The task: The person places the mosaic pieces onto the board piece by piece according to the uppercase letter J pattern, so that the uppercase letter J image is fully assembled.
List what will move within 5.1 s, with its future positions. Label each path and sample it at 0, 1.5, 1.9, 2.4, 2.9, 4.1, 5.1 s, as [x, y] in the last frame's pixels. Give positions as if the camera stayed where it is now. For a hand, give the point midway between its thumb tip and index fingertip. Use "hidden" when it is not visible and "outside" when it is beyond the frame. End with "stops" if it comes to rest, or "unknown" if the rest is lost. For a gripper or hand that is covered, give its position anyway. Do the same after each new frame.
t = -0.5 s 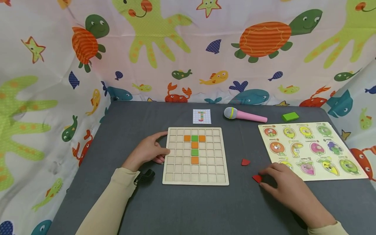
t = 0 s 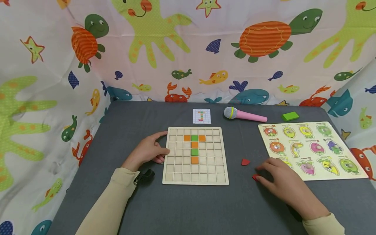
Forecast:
red quarter-circle mosaic piece: [246, 162] [210, 159] [196, 166] stops
right hand: [256, 174] [210, 161] [196, 166] [195, 167] [195, 168] [226, 171] [257, 182]

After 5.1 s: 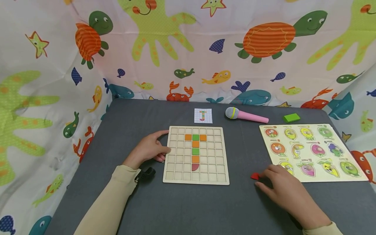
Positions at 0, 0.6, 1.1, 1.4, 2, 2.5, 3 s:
red quarter-circle mosaic piece: [255, 176] [249, 175] [233, 167] [214, 160] [188, 166] stops
right hand: [257, 183] [250, 179] [234, 168] [216, 162] [192, 166] stops

